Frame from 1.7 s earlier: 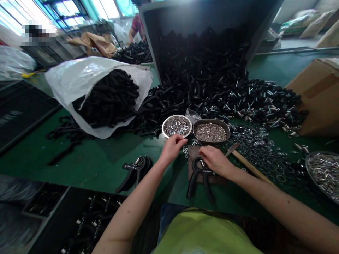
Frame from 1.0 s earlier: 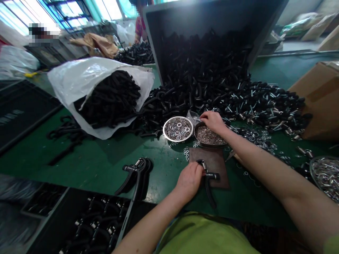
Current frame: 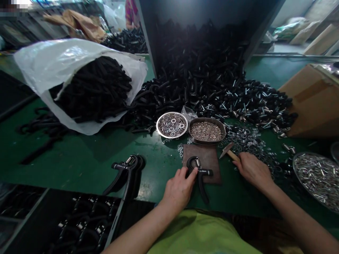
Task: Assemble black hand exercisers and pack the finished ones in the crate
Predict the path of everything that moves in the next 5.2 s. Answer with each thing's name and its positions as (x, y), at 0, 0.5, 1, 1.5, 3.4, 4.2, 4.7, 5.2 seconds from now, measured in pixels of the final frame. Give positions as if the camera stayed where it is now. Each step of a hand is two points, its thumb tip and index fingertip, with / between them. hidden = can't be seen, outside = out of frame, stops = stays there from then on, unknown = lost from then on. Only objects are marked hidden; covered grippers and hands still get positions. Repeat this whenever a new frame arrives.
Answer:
wooden-handled hammer: (250, 166) (235, 177) (246, 184) (255, 182) (242, 168) (242, 168) (242, 168) (259, 177)
left hand: (190, 182)/(197, 169) (191, 183)/(194, 168) (188, 181)/(190, 164) (190, 181)/(195, 169) unknown
right hand: (235, 161)/(241, 162) (219, 167)/(210, 160) (229, 175)/(221, 167) (233, 169)/(229, 159) (209, 131)/(209, 130) (206, 158)/(205, 158) (223, 162)/(219, 156) (245, 171)/(244, 166)

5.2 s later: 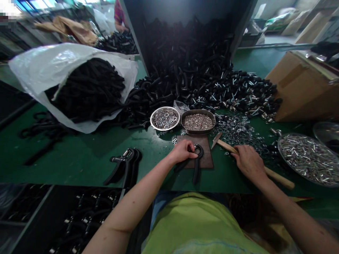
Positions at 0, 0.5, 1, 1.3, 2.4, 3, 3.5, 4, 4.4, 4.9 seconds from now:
black hand exerciser: (194, 159) (193, 159) (193, 159) (194, 160) (192, 161) (192, 160) (193, 159) (192, 159) (182, 162) (182, 164)
wooden-handled hammer: (249, 159) (242, 162) (235, 166) (238, 167) (231, 176) (256, 171) (232, 168) (240, 162) (247, 160) (247, 160)
left hand: (197, 157)/(193, 152) (198, 157)/(193, 155) (198, 156)/(193, 154) (198, 157)/(192, 155) (187, 165)/(185, 163) (187, 165)/(185, 162) (187, 165)/(185, 163) (187, 162)/(183, 162) (176, 168)/(173, 170) (177, 169)/(175, 170)
right hand: (233, 153)/(233, 150) (225, 152)/(216, 141) (219, 155)/(211, 147) (223, 156)/(215, 147) (220, 169)/(210, 157) (242, 159)/(234, 143) (222, 157)/(214, 144) (226, 154)/(220, 143) (215, 149)/(211, 147) (196, 149)/(195, 149)

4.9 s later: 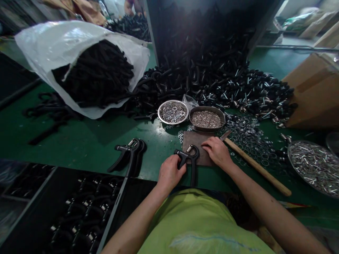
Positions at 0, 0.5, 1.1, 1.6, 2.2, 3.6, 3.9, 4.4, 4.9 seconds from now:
black hand exerciser: (189, 159) (189, 158) (191, 159) (189, 159) (189, 161) (192, 161) (193, 161) (181, 158) (122, 151)
wooden-handled hammer: (253, 162) (253, 162) (253, 162) (253, 162) (253, 162) (252, 187) (246, 176) (250, 165) (246, 152)
left hand: (183, 164)/(180, 165) (183, 164)/(180, 164) (186, 165)/(183, 165) (185, 165)/(183, 165) (186, 165)/(183, 164) (188, 168)/(185, 166) (188, 167)/(185, 166) (174, 163)/(171, 163) (121, 142)/(119, 141)
right hand: (204, 146)/(202, 146) (202, 147)/(200, 148) (202, 149)/(200, 149) (194, 157)/(193, 157) (194, 158)/(192, 156) (230, 174)/(218, 161) (231, 164)/(222, 149) (236, 155)/(234, 143) (240, 155)/(237, 148)

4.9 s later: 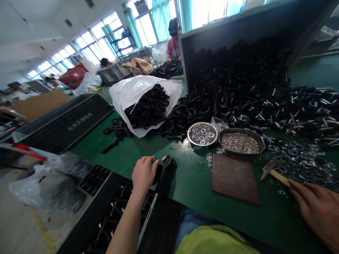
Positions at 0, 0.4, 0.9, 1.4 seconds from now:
wooden-handled hammer: (305, 193) (315, 194) outside outside
black plastic handle piece: hidden hidden (211, 109) (190, 136)
left hand: (159, 160)/(157, 159) (203, 122)/(202, 117) (215, 111)/(211, 109) (187, 136)/(187, 135)
right hand: (294, 195)/(288, 183) (276, 183)/(270, 174) (330, 162)/(318, 161) unknown

